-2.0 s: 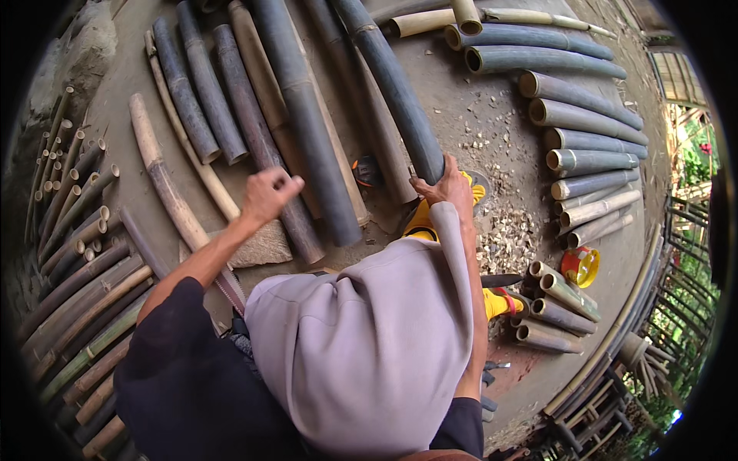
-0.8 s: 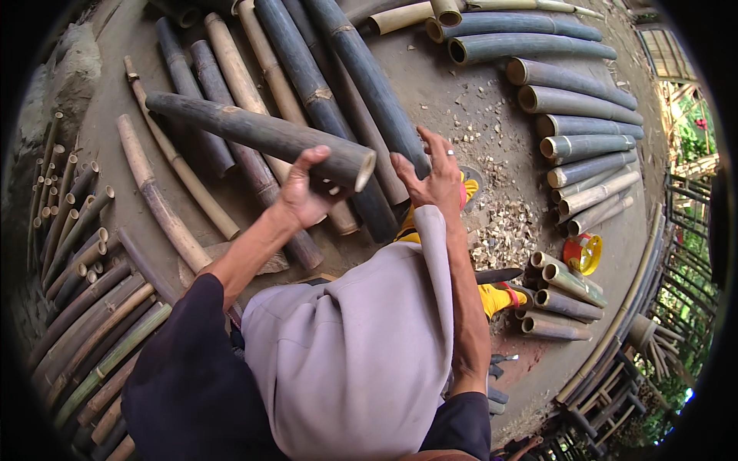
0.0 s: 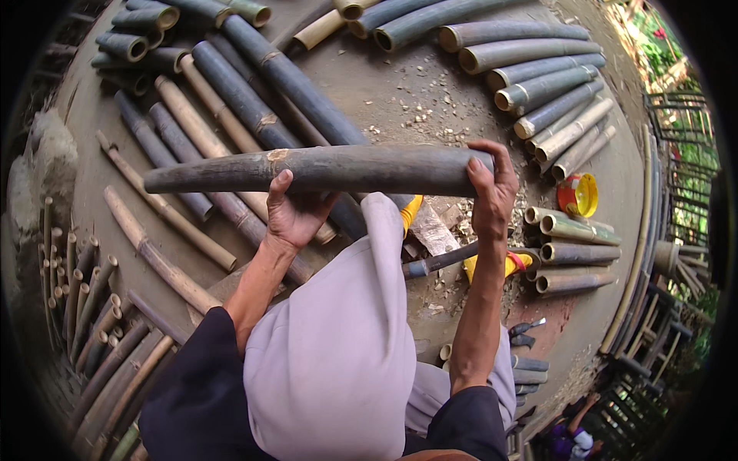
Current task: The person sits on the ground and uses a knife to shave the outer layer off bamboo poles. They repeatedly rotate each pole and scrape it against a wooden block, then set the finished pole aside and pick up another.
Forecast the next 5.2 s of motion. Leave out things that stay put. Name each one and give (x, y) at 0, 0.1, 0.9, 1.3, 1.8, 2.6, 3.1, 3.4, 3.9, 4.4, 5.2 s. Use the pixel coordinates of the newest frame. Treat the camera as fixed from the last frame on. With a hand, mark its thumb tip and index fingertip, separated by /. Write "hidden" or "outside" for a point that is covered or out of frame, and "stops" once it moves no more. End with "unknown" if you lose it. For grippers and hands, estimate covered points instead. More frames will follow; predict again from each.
short dark gray bamboo pole: (323, 168) (318, 151) (450, 136) (459, 161) (463, 150) (445, 150) (457, 152) (418, 135) (410, 145) (401, 138) (421, 154)
long knife with dark handle: (450, 258) (450, 258) (457, 250) (480, 242) (500, 249) (498, 247) (452, 231) (492, 233) (503, 249) (499, 231) (463, 227)
left hand: (283, 173)/(312, 148) (300, 156)/(324, 124) (464, 128)/(451, 92) (463, 162)/(455, 121) (460, 149)/(457, 123) (445, 147)/(438, 114) (453, 159)/(448, 113) (420, 102)/(420, 87) (400, 135)/(401, 87) (391, 113)/(394, 91) (405, 143)/(412, 85)
right hand: (473, 160)/(472, 146) (486, 198)/(484, 182) (390, 261)/(403, 268) (425, 282)/(442, 283) (437, 274)/(452, 279) (435, 276)/(447, 280) (411, 263)/(420, 265) (432, 274)/(442, 278) (430, 273)/(442, 277) (438, 274)/(454, 274) (421, 271)/(435, 270)

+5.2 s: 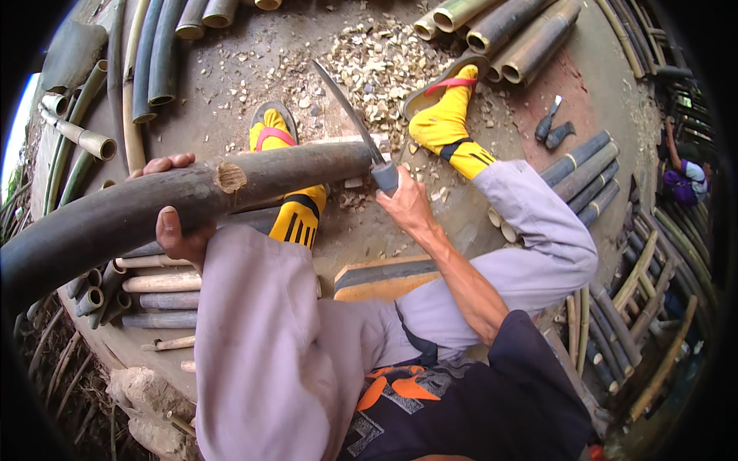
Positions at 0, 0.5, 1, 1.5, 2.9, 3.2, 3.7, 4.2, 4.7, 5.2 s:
short dark gray bamboo pole: (187, 196) (189, 197) (185, 193) (184, 193) (188, 190) (182, 207) (183, 202) (191, 213) (193, 211) (232, 135)
long knife with dark handle: (359, 126) (378, 114) (387, 104) (358, 128) (368, 126) (361, 138) (374, 120) (400, 108) (388, 143) (364, 67)
left hand: (165, 217)/(138, 169) (165, 218)/(141, 161) (133, 209)/(117, 172) (150, 221)/(122, 167) (111, 224)/(113, 176) (123, 247)/(110, 195) (107, 235)/(104, 187) (126, 270)/(99, 204) (116, 266)/(99, 213) (166, 168)/(189, 141)
right hand: (381, 192)/(392, 177) (383, 196)/(396, 184) (379, 194)/(395, 175) (377, 190)/(386, 178) (386, 188)/(395, 174) (386, 196)/(394, 187) (384, 195)/(394, 179) (387, 193)/(395, 180) (383, 193)/(394, 184) (372, 166)/(384, 159)

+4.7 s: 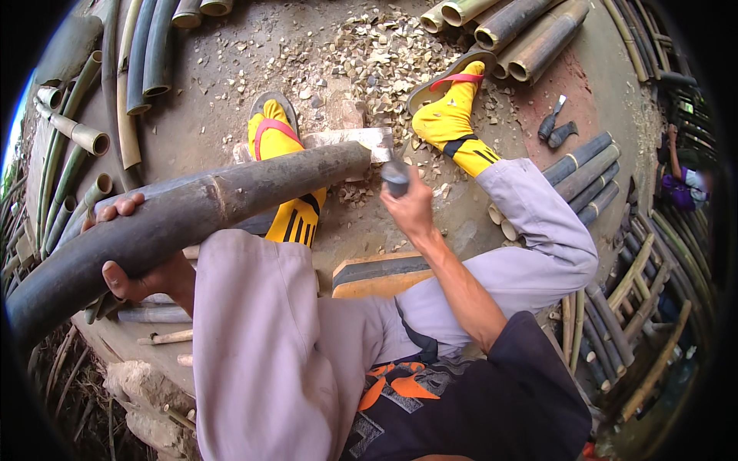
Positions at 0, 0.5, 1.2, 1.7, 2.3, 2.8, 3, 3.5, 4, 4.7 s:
short dark gray bamboo pole: (187, 212) (227, 131) (359, 43) (164, 164) (193, 164) (195, 162) (184, 165) (183, 163) (183, 193) (182, 202)
long knife with dark handle: (389, 138) (366, 59) (381, 15) (381, 111) (374, 114) (424, 109) (371, 128) (369, 120) (395, 102) (377, 117)
left hand: (109, 274)/(90, 217) (158, 167)/(182, 137) (303, 81)/(296, 33) (52, 194)/(61, 132) (117, 181)/(110, 123) (121, 185)/(110, 121) (121, 187)/(107, 116) (105, 175)/(102, 127) (112, 252)/(92, 171) (108, 260)/(80, 188)
right hand: (383, 190)/(394, 180) (372, 162)/(385, 155) (372, 133)/(391, 120) (391, 193)/(407, 179) (380, 190)/(398, 177) (386, 188)/(405, 171) (386, 186)/(398, 174) (382, 191)/(394, 176) (384, 184)/(399, 169) (383, 187)/(395, 176)

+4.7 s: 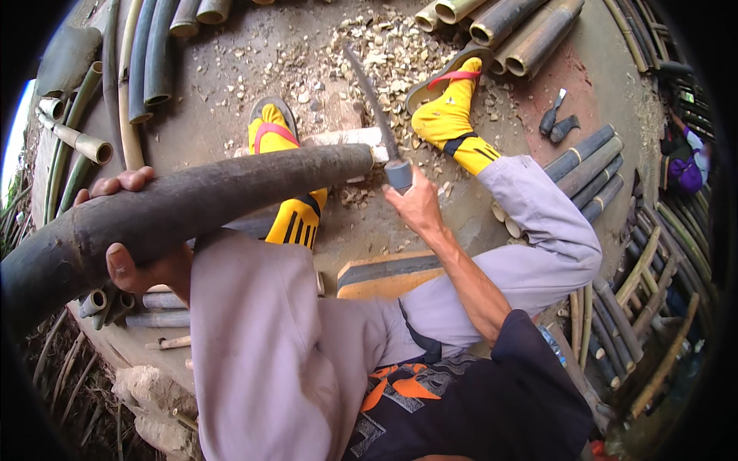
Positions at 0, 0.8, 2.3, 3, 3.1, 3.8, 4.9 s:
short dark gray bamboo pole: (187, 203) (185, 208) (187, 211) (190, 221) (190, 213) (191, 218) (186, 220)
long knife with dark handle: (379, 118) (364, 122) (370, 132) (401, 101) (377, 137) (395, 99) (369, 117)
left hand: (114, 259)/(86, 190) (104, 263)/(81, 210) (90, 292)/(69, 210) (96, 325)/(66, 246) (93, 308)/(67, 229) (91, 332)/(63, 249) (81, 320)/(60, 251)

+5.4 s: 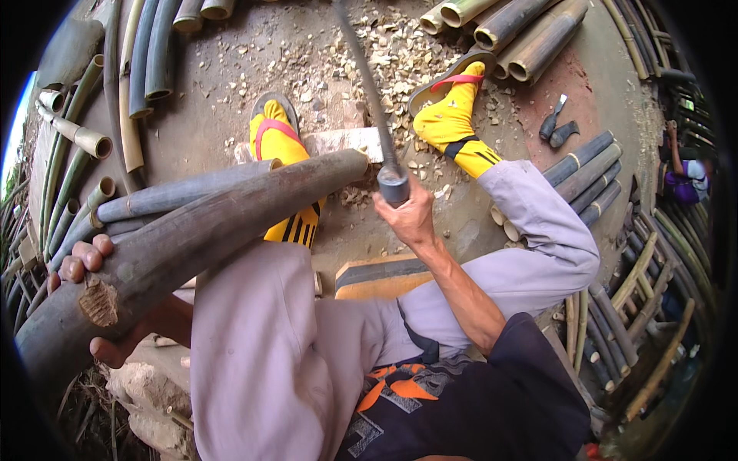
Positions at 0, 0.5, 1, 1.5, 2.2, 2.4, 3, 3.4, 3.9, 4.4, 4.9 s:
short dark gray bamboo pole: (190, 240) (148, 159) (180, 231) (312, 267) (305, 250) (305, 245) (313, 239) (308, 248) (305, 251) (305, 243) (303, 244)
long knife with dark handle: (372, 101) (364, 130) (384, 87) (295, 168) (346, 114) (295, 157) (325, 157) (337, 159) (341, 118) (330, 154) (286, 163)
left hand: (100, 362)/(57, 279) (153, 151)/(146, 121) (152, 130)/(201, 127) (297, 207)/(343, 220) (282, 207)/(333, 220) (279, 210)/(329, 221) (290, 209)/(332, 221) (290, 208)/(331, 221) (285, 203)/(328, 220) (282, 204)/(325, 216) (280, 203)/(321, 213)
right hand: (380, 196)/(388, 182) (372, 190)/(385, 175) (383, 182)/(399, 165) (364, 218)/(370, 192) (369, 160)/(384, 148) (362, 193)/(370, 171) (367, 183)/(378, 166) (360, 184)/(372, 168) (367, 164)/(376, 148) (360, 179)/(370, 164) (356, 192)/(365, 178)

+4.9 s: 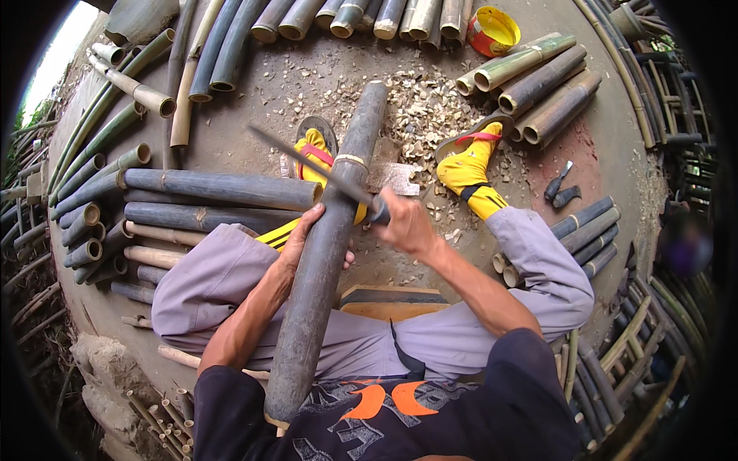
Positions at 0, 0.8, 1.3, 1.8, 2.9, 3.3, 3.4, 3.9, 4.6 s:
short dark gray bamboo pole: (325, 245) (317, 246) (314, 250) (318, 251) (313, 243) (309, 242) (311, 242) (304, 242) (339, 117)
long knife with dark handle: (325, 174) (312, 172) (348, 173) (363, 118) (359, 146) (337, 162) (337, 164) (307, 141) (420, 191)
left hand: (315, 203)/(347, 223) (306, 202)/(340, 218) (306, 204)/(342, 220) (312, 196)/(346, 210) (297, 199)/(345, 214) (295, 198)/(343, 212) (297, 199)/(345, 214) (290, 200)/(338, 213) (350, 139)/(346, 129)
right hand: (380, 212)/(390, 201) (371, 209)/(380, 195) (371, 198)/(381, 182) (383, 177)/(396, 167) (375, 180)/(384, 167) (367, 191)/(373, 179) (369, 187)/(376, 175) (365, 186)/(374, 175) (371, 244)/(374, 210)

